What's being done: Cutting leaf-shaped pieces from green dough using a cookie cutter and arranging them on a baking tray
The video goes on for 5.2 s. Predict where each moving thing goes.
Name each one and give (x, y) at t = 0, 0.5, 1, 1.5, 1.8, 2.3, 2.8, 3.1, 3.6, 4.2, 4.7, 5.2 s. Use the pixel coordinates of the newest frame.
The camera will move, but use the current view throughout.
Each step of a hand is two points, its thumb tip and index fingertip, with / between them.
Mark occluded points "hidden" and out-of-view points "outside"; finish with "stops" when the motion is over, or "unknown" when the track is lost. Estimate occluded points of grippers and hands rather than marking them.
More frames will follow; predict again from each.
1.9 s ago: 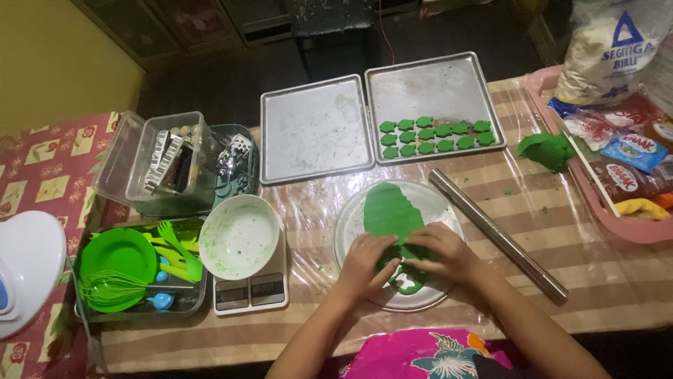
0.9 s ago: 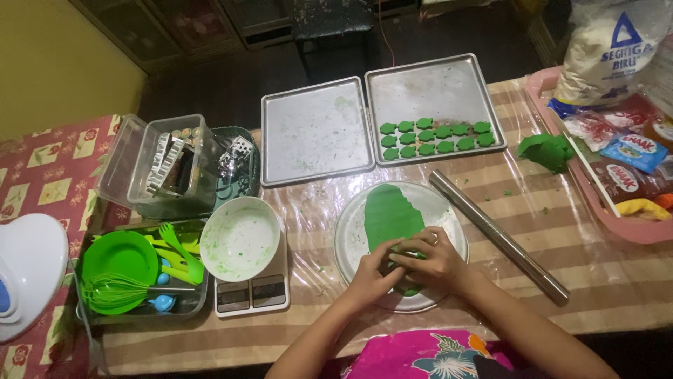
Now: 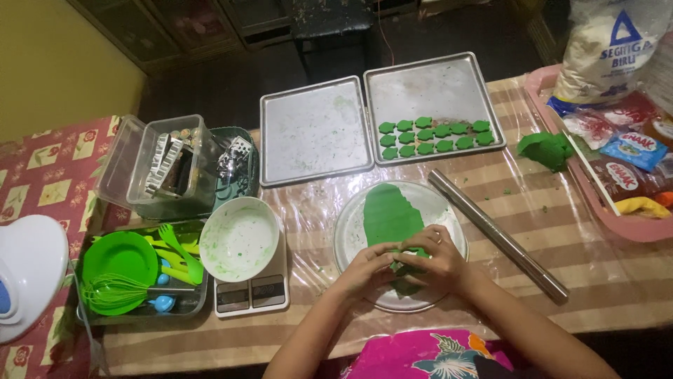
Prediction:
leaf-shaped metal cookie cutter: (397, 263) (404, 264) (411, 238) (405, 241) (404, 241) (402, 241) (402, 241) (402, 241) (402, 241) (402, 241) (404, 240) (412, 232)
leaf-shaped green dough piece: (396, 264) (394, 259) (377, 239) (383, 242) (397, 252) (401, 249) (419, 234) (440, 149) (440, 114) stops
left hand: (396, 255)/(404, 247) (388, 252)/(397, 241) (369, 238)/(377, 222) (382, 253)/(369, 213) (393, 261)/(396, 228) (398, 257)/(396, 242) (375, 238)/(381, 233) (364, 233)/(370, 228) (366, 234)/(371, 229) (370, 239)/(376, 233) (392, 257)/(394, 237) (387, 253)/(387, 238)
right hand: (399, 270)/(395, 256) (405, 267)/(401, 256) (409, 247)/(409, 226) (403, 249)/(405, 235) (397, 256)/(399, 249) (405, 257)/(403, 249) (428, 242)/(427, 231) (453, 153)/(452, 142) (446, 112)/(446, 106) (444, 117)/(441, 110) (403, 257)/(399, 236) (413, 239)/(414, 225)

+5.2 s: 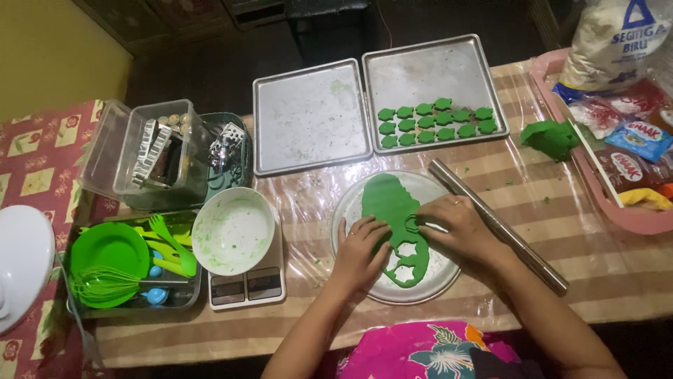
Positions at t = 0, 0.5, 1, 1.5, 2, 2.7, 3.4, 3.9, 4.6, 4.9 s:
leaf-shaped metal cookie cutter: (414, 224) (412, 230) (394, 237) (383, 244) stops
left hand: (389, 245)/(389, 230) (387, 244)/(389, 231) (374, 235)/(379, 226) (369, 236)/(370, 229) (378, 252)/(373, 240) (370, 245)/(366, 237) (374, 248)/(373, 242) (374, 247)/(373, 242) (377, 252)/(373, 240) (376, 252)/(374, 242)
right hand: (415, 231)/(416, 217) (416, 239)/(414, 221) (400, 242)/(397, 230) (389, 248)/(385, 242) (390, 248)/(389, 238) (391, 247)/(390, 236) (392, 248)/(389, 242) stops

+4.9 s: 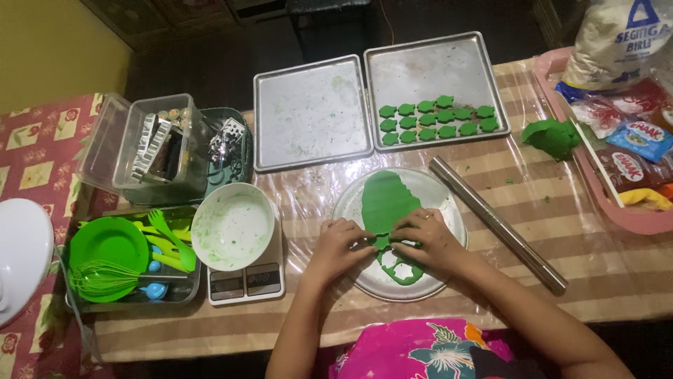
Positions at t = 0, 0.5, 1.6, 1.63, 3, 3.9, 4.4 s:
left hand: (376, 249)/(374, 239) (376, 250)/(373, 239) (380, 249)/(374, 237) (380, 249)/(375, 237) (381, 250)/(377, 239) (379, 253)/(362, 217) (383, 239)/(358, 205)

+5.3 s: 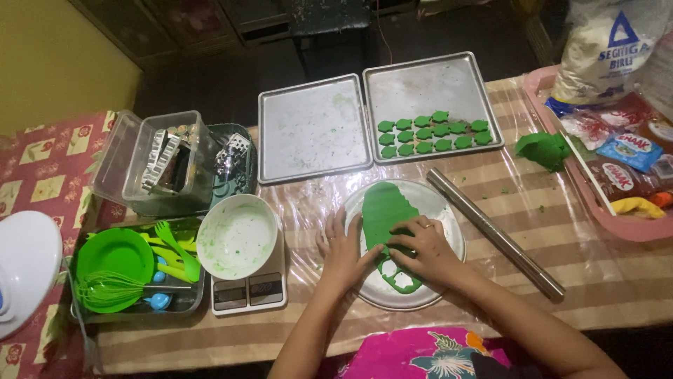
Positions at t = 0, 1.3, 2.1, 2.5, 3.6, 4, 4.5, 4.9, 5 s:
left hand: (387, 248)/(359, 216) (383, 256)/(377, 248) (383, 257)/(376, 248) (378, 259)/(372, 251) stops

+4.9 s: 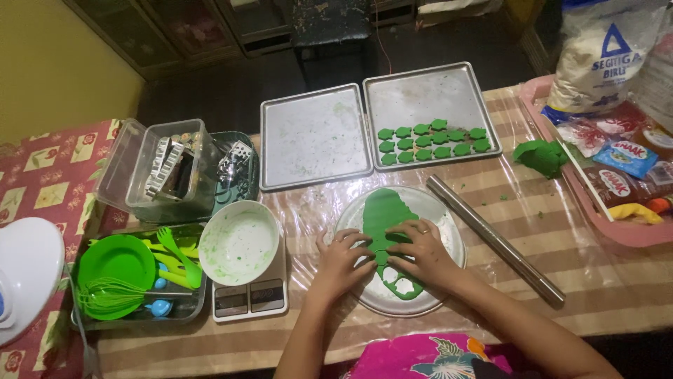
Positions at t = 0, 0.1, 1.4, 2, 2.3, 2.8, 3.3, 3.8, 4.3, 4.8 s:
left hand: (376, 262)/(372, 259) (375, 262)/(372, 259) (386, 264)/(380, 254) (385, 262)/(379, 253) (385, 263)/(379, 254) (386, 264)/(379, 252) (383, 262)/(373, 256) (374, 252)/(373, 242) (362, 245)/(365, 236) (365, 246)/(369, 240)
right hand: (387, 259)/(388, 250) (387, 258)/(388, 251) (388, 259)/(385, 250) (388, 260)/(384, 251) (388, 259)/(385, 250) (387, 260)/(386, 250) (387, 258)/(387, 248) (394, 250)/(392, 242) (377, 260)/(374, 249) (373, 265)/(372, 253)

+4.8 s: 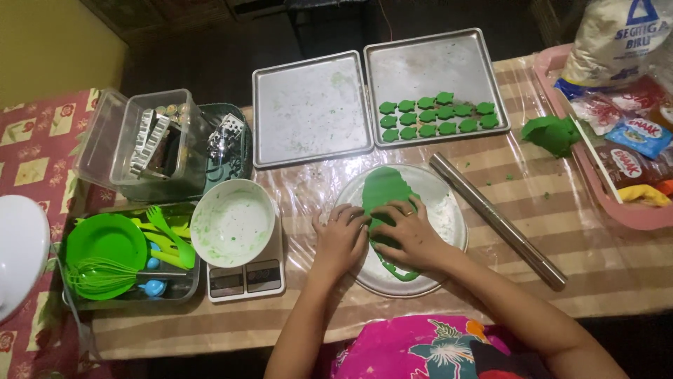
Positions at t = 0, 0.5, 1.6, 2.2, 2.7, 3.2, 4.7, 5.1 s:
left hand: (365, 228)/(369, 221) (365, 228)/(370, 222) (374, 248)/(370, 225) (375, 251)/(371, 223) (379, 248)/(370, 241) (379, 244)/(372, 242) (385, 244)/(387, 211) (388, 243)/(390, 211)

